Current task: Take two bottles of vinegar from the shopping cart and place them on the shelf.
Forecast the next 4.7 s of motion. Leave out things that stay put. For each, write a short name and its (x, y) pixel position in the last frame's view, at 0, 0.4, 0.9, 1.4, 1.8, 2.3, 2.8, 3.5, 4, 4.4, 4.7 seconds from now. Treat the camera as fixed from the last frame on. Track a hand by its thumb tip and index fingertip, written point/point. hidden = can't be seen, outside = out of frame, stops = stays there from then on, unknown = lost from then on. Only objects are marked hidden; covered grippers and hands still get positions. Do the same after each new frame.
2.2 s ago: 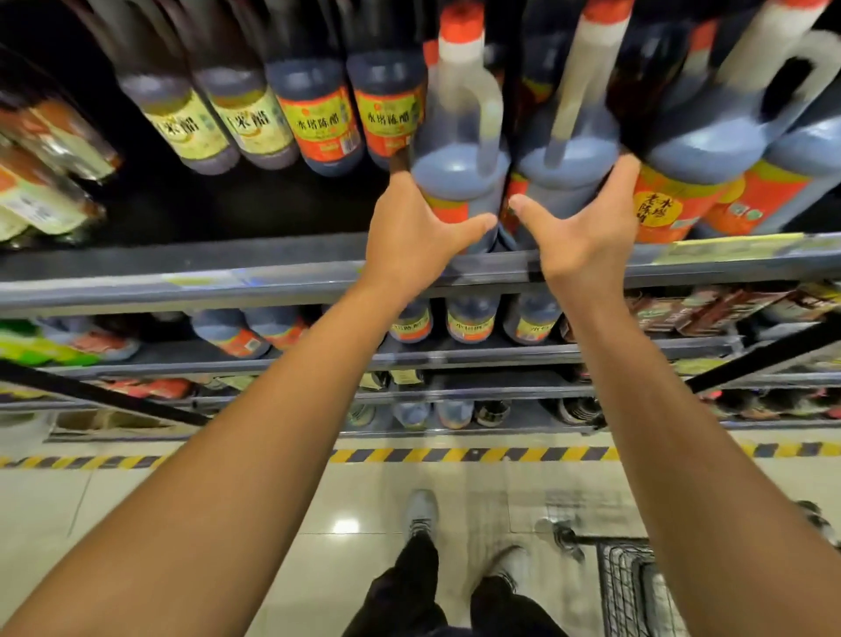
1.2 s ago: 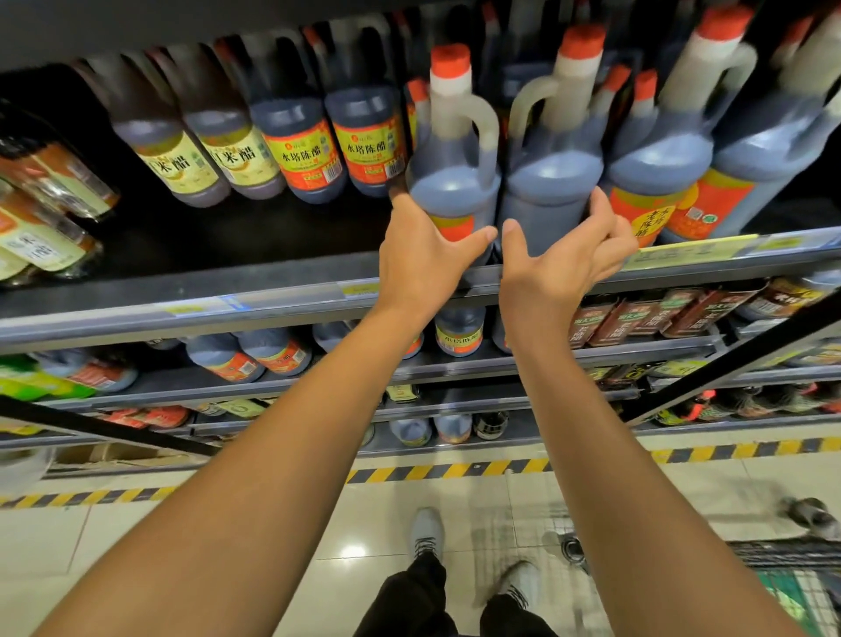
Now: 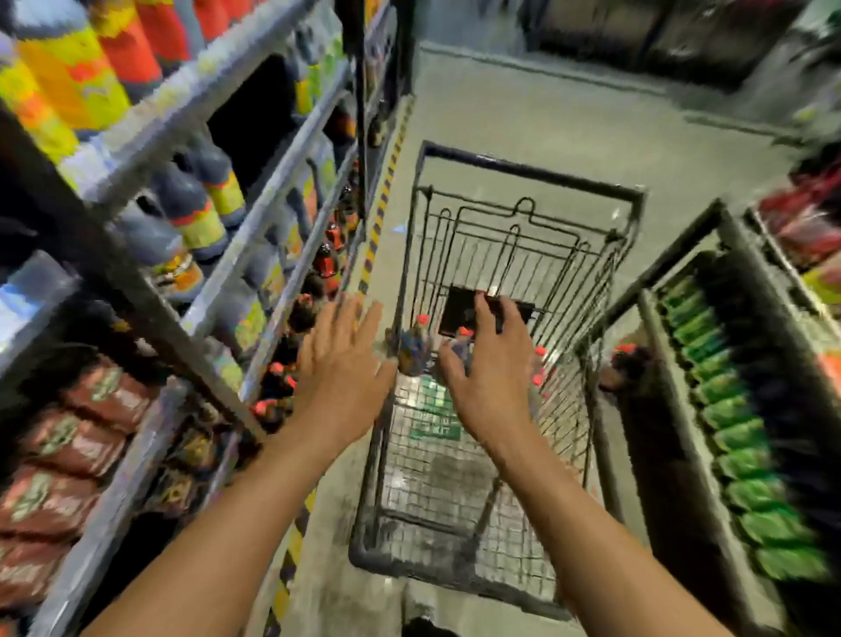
dark vinegar jug with red cap: (415, 348) (415, 348) (415, 348) (418, 344) (419, 339) (417, 344) (413, 352) (414, 408) (398, 471) stops
dark vinegar jug with red cap: (459, 349) (459, 349) (459, 349) (455, 345) (450, 347) (444, 350) (440, 352) (430, 374) (442, 433) (455, 448) (452, 447)
left hand: (393, 353)/(370, 293) (462, 348)/(450, 309) (446, 376)/(429, 345) (434, 359)/(409, 331) (431, 353)/(411, 323) (425, 354)/(414, 330) (421, 367)/(409, 336) (428, 418)/(410, 386) (414, 489)/(395, 449) (422, 486)/(395, 437) (418, 493)/(390, 442)
right hand: (446, 342)/(482, 296) (489, 345)/(518, 313) (461, 380)/(479, 353) (441, 346)/(469, 336) (433, 352)/(466, 334) (430, 357)/(458, 335) (428, 359)/(454, 338) (419, 384)/(440, 354) (431, 453)/(452, 409) (436, 466)/(473, 423) (432, 466)/(473, 430)

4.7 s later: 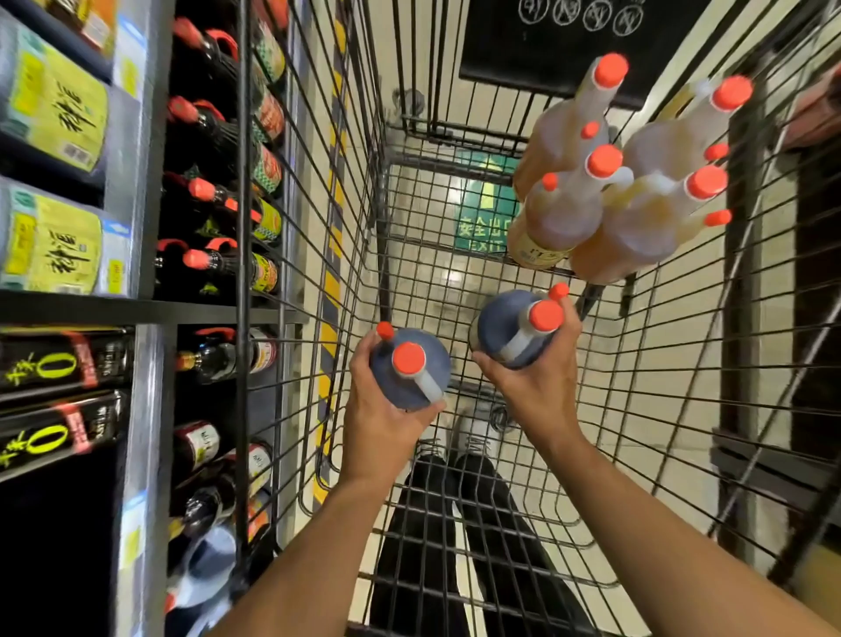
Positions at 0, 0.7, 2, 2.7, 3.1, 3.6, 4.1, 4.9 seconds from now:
dark vinegar jug with red cap: (410, 368) (428, 352) hidden hidden hidden hidden hidden hidden
dark vinegar jug with red cap: (513, 328) (512, 310) hidden hidden hidden hidden hidden hidden
left hand: (449, 406)/(382, 331) (459, 392)/(406, 324) unknown
right hand: (473, 357)/(558, 287) (473, 345)/(540, 292) unknown

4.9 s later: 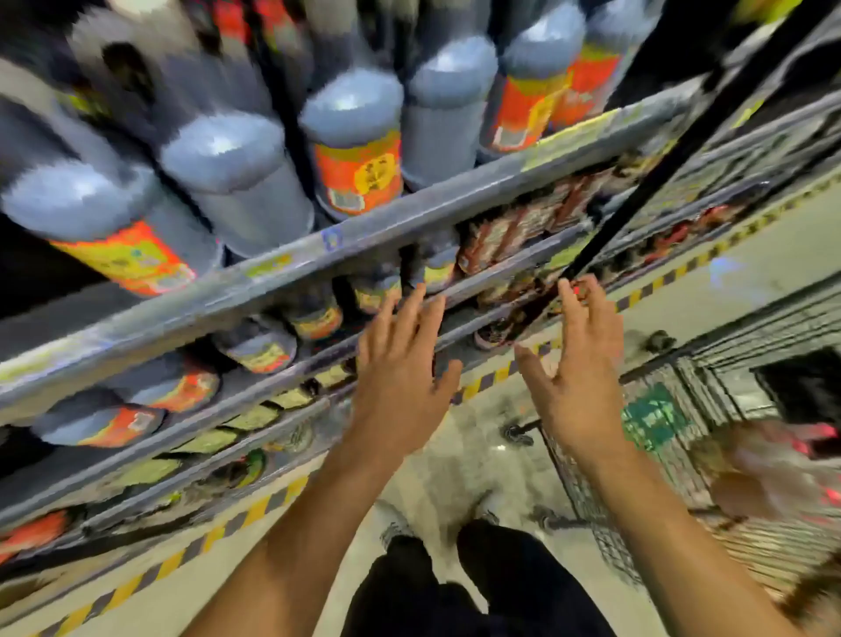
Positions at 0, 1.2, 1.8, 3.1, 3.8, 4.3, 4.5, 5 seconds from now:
amber vinegar jug with red cap: hidden (758, 457) (762, 456) (671, 450) (685, 450) (695, 455) (570, 478) outside
amber vinegar jug with red cap: hidden (779, 499) (790, 501) (683, 496) (708, 503) (782, 484) (699, 453) (142, 511)
left hand: (457, 354)/(437, 294) (698, 471)/(706, 428) (748, 485)/(746, 442) (659, 481)/(661, 427) (677, 484)/(663, 431) (691, 509)/(657, 440) (592, 539)/(550, 468) outside
right hand: (519, 341)/(562, 285) (707, 487)/(758, 526) (758, 477)/(798, 522) (656, 490)/(704, 510) (673, 497)/(718, 509) (731, 508)/(791, 473) (645, 510)/(706, 449) (76, 626)/(149, 494)

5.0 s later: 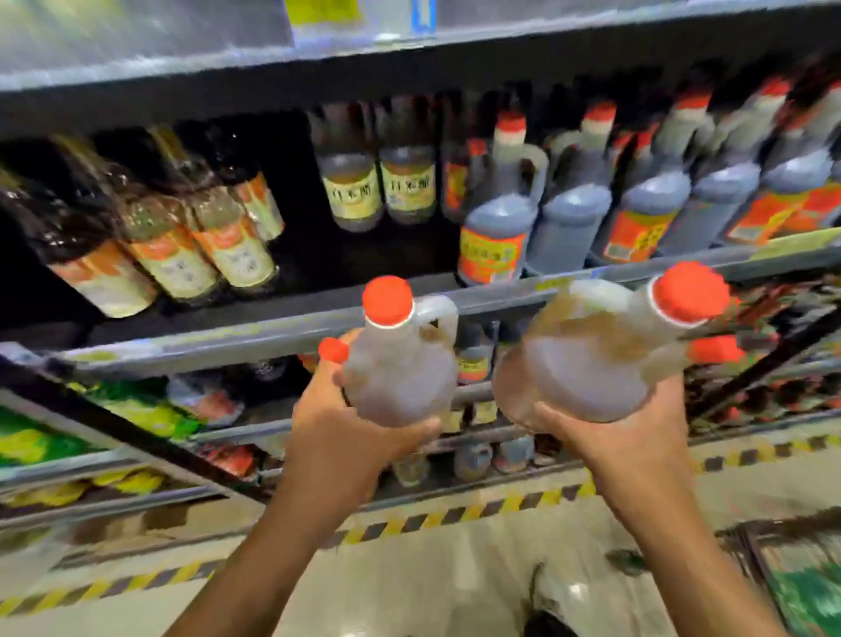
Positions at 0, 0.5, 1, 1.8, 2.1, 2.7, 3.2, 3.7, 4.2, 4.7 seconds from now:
amber vinegar jug with red cap: (398, 368) (341, 236) (326, 226) (335, 225) (344, 209) (344, 205) (339, 207) (336, 206) stops
amber vinegar jug with red cap: (589, 361) (434, 199) (396, 215) (398, 207) (404, 195) (407, 191) (403, 201) (401, 200) (398, 198) (396, 191)
left hand: (443, 431)/(391, 373) (383, 271)/(334, 223) (353, 259)/(320, 237) (353, 263)/(306, 216) (364, 238)/(315, 206) (367, 232)/(322, 206) (358, 236)/(320, 206) (355, 233)/(315, 209) (362, 239)/(308, 213) (355, 238)/(305, 216)
right hand: (512, 427)/(598, 352) (399, 241)/(456, 174) (370, 255)/(413, 219) (380, 242)/(424, 185) (384, 222)/(442, 180) (383, 217)/(436, 179) (395, 234)/(435, 184) (380, 238)/(422, 188) (385, 237)/(426, 197) (371, 225)/(428, 199)

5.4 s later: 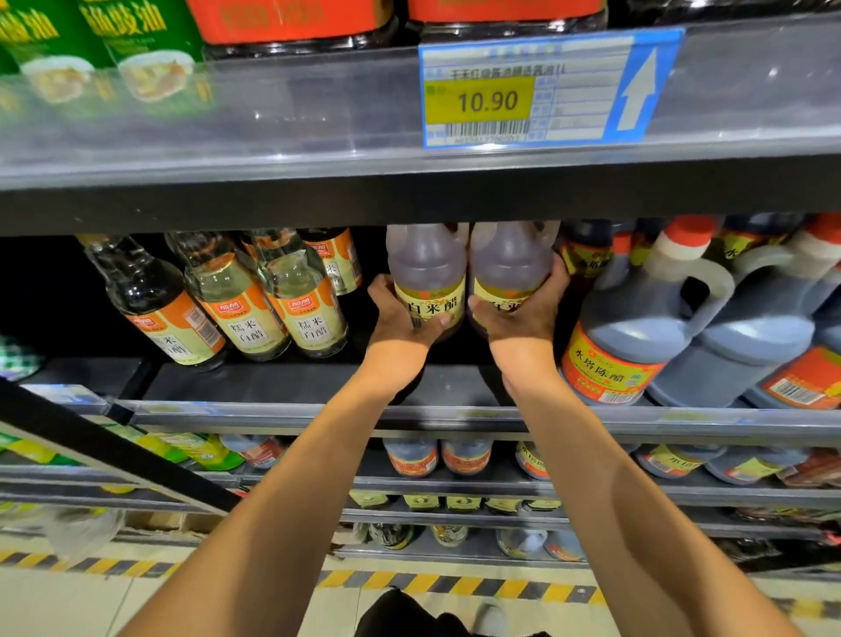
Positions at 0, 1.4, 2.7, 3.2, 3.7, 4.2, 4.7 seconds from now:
left hand: (439, 320)/(394, 277) (443, 346)/(399, 279) outside outside outside outside outside
right hand: (464, 297)/(546, 258) (468, 349)/(507, 323) unknown

